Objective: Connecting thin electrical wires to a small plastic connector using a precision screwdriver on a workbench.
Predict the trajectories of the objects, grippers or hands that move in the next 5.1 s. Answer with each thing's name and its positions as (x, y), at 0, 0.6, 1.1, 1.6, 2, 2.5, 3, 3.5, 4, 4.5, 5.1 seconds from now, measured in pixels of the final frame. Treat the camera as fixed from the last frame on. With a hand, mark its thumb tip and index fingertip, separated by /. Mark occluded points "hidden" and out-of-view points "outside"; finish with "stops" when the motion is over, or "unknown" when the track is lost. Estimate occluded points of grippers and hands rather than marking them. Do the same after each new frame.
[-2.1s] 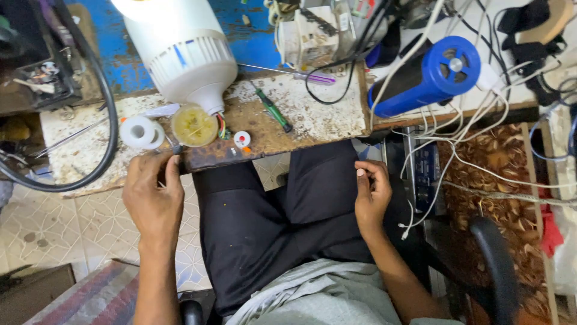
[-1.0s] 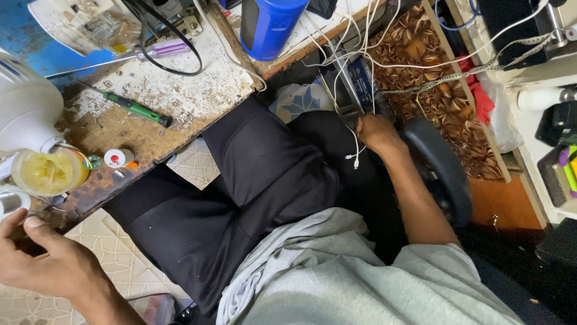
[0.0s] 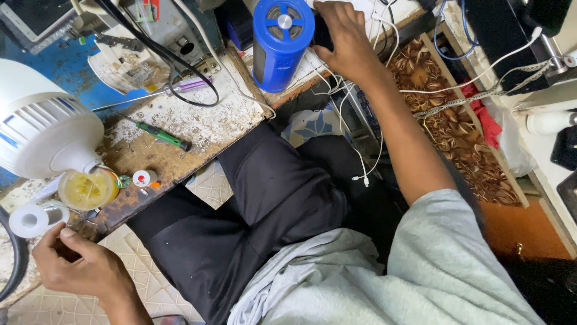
white USB charging cable: hidden hidden hidden (346, 49) (346, 49) (357, 63) (226, 220) (167, 192) (163, 184) (155, 184) (152, 184)
left hand: (61, 232)/(61, 226) (61, 230)/(61, 224) (61, 230)/(59, 223) (57, 229)/(58, 223) (58, 231)/(56, 223) (48, 236)/(53, 226) (70, 233)/(64, 226) (125, 194)/(104, 170) (148, 188)/(126, 181) (145, 184)/(128, 184) (143, 185)/(125, 183)
right hand: (313, 50)/(314, 5) (298, 47)/(307, 6) (335, 41)/(338, 27) (338, 54)/(342, 42) (340, 50)/(342, 43) (349, 49)/(354, 53) (231, 222)/(215, 211) (163, 194)/(155, 187) (168, 187)/(170, 185) (160, 188)/(168, 189) (155, 188)/(166, 191)

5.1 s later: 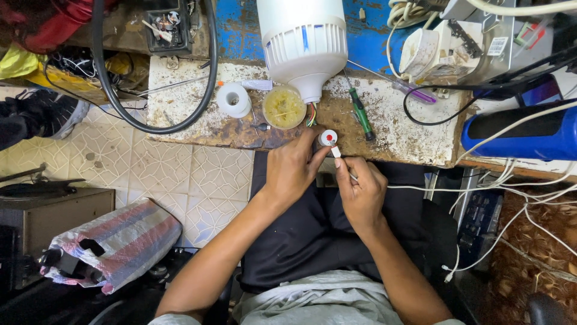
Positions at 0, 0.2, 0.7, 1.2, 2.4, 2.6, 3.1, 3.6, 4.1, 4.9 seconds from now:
right hand: (338, 159)/(340, 166) (338, 159)/(340, 166) (338, 159)/(340, 168) (340, 159)/(341, 170) (337, 157)/(342, 171) (337, 155)/(342, 170) (342, 154)/(342, 170) (345, 155)/(342, 166) (344, 156)/(342, 164) (345, 167)/(345, 179)

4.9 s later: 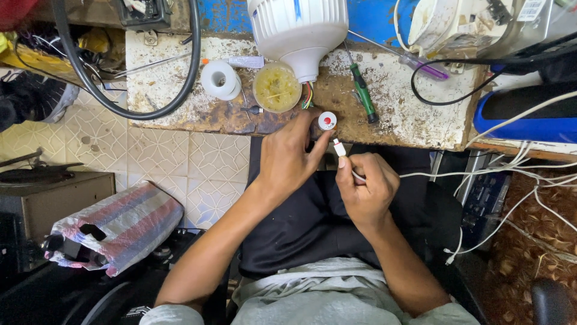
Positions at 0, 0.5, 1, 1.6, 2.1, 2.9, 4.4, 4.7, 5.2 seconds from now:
white USB charging cable: (340, 149) (345, 148) (344, 149) (344, 140) (339, 135) (339, 133) (338, 132) (338, 133) (335, 136)
left hand: (330, 134)/(321, 117) (330, 139)/(321, 124) (331, 139)/(321, 125) (334, 136)/(321, 120) (330, 132)/(315, 125) (329, 131)/(319, 117) (321, 138)/(310, 128) (312, 138)/(305, 126) (323, 137)/(323, 113)
right hand: (345, 154)/(345, 167) (358, 153)/(349, 167) (363, 150)/(348, 167) (367, 142)/(348, 162) (356, 136)/(345, 156) (356, 132)/(344, 153) (357, 131)/(342, 152) (355, 132)/(341, 152) (353, 136)/(339, 157)

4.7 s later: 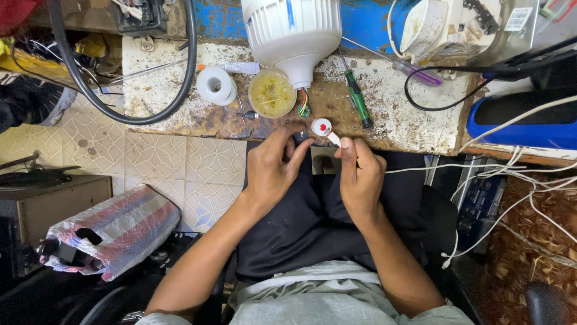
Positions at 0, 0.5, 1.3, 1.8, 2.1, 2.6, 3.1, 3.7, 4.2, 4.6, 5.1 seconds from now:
white USB charging cable: (334, 139) (332, 142) (331, 140) (331, 141) (330, 141) (329, 145) (335, 154) (318, 167) (319, 168) (321, 169) (327, 170)
small white plastic cap with red button: (322, 127) (319, 131) (319, 130) (319, 130) (318, 130) (317, 133) (326, 136) (309, 149) (310, 151) (312, 152) (315, 154)
small round green circuit board with wires: (304, 110) (304, 110) (304, 110) (304, 110) (304, 110) (304, 110) (305, 114) (298, 118) (299, 121) stops
left hand: (310, 143)/(302, 131) (320, 143)/(320, 119) (318, 142)/(317, 125) (319, 142)/(317, 127) (317, 143)/(316, 128) (318, 148)/(313, 119) (295, 128)/(303, 120) (289, 121)/(309, 115) (288, 124)/(306, 112) (290, 126)/(305, 109) (292, 127)/(305, 108)
right hand: (352, 137)/(337, 158) (350, 141)/(336, 162) (338, 148)/(337, 148) (337, 148)/(337, 148) (335, 149)/(334, 150) (331, 152)/(334, 152) (338, 161)/(340, 160) (318, 172)/(324, 172) (319, 174)/(325, 176) (322, 175)/(326, 178) (329, 175)/(327, 177)

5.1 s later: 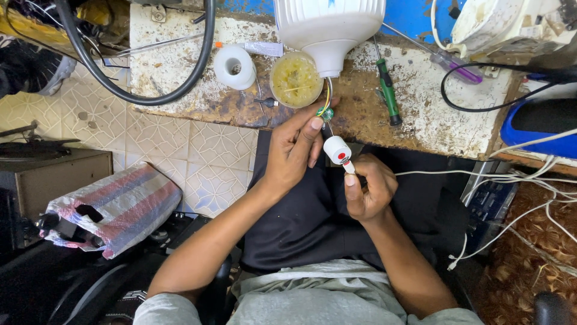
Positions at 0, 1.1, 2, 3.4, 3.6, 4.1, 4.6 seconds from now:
white USB charging cable: (349, 168) (338, 150) hidden hidden hidden hidden (355, 154)
small white plastic cap with red button: (337, 150) (333, 129) (322, 130) (322, 128) (322, 128) (332, 133) (344, 143)
small round green circuit board with wires: (325, 114) (322, 113) (321, 108) (318, 105) (318, 104) (316, 100) (341, 107)
left hand: (316, 120)/(332, 100) (315, 119)/(331, 104) (314, 117)/(335, 103) (315, 119)/(334, 104) (315, 119)/(332, 104) (316, 117)/(329, 99) (344, 152)/(343, 122)
right hand: (351, 174)/(347, 175) (337, 163)/(352, 130) (328, 123)/(334, 120) (327, 124)/(333, 124) (330, 125)/(336, 123) (325, 142)/(339, 123) (339, 148)/(357, 136)

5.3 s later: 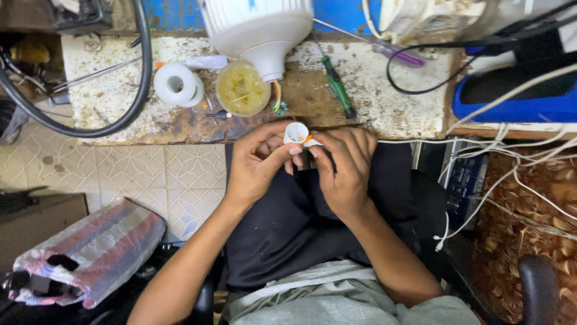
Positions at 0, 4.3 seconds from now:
white USB charging cable: (313, 143) (319, 156)
left hand: (296, 147)/(297, 122) (302, 155)/(304, 132)
right hand: (311, 149)/(316, 132) outside

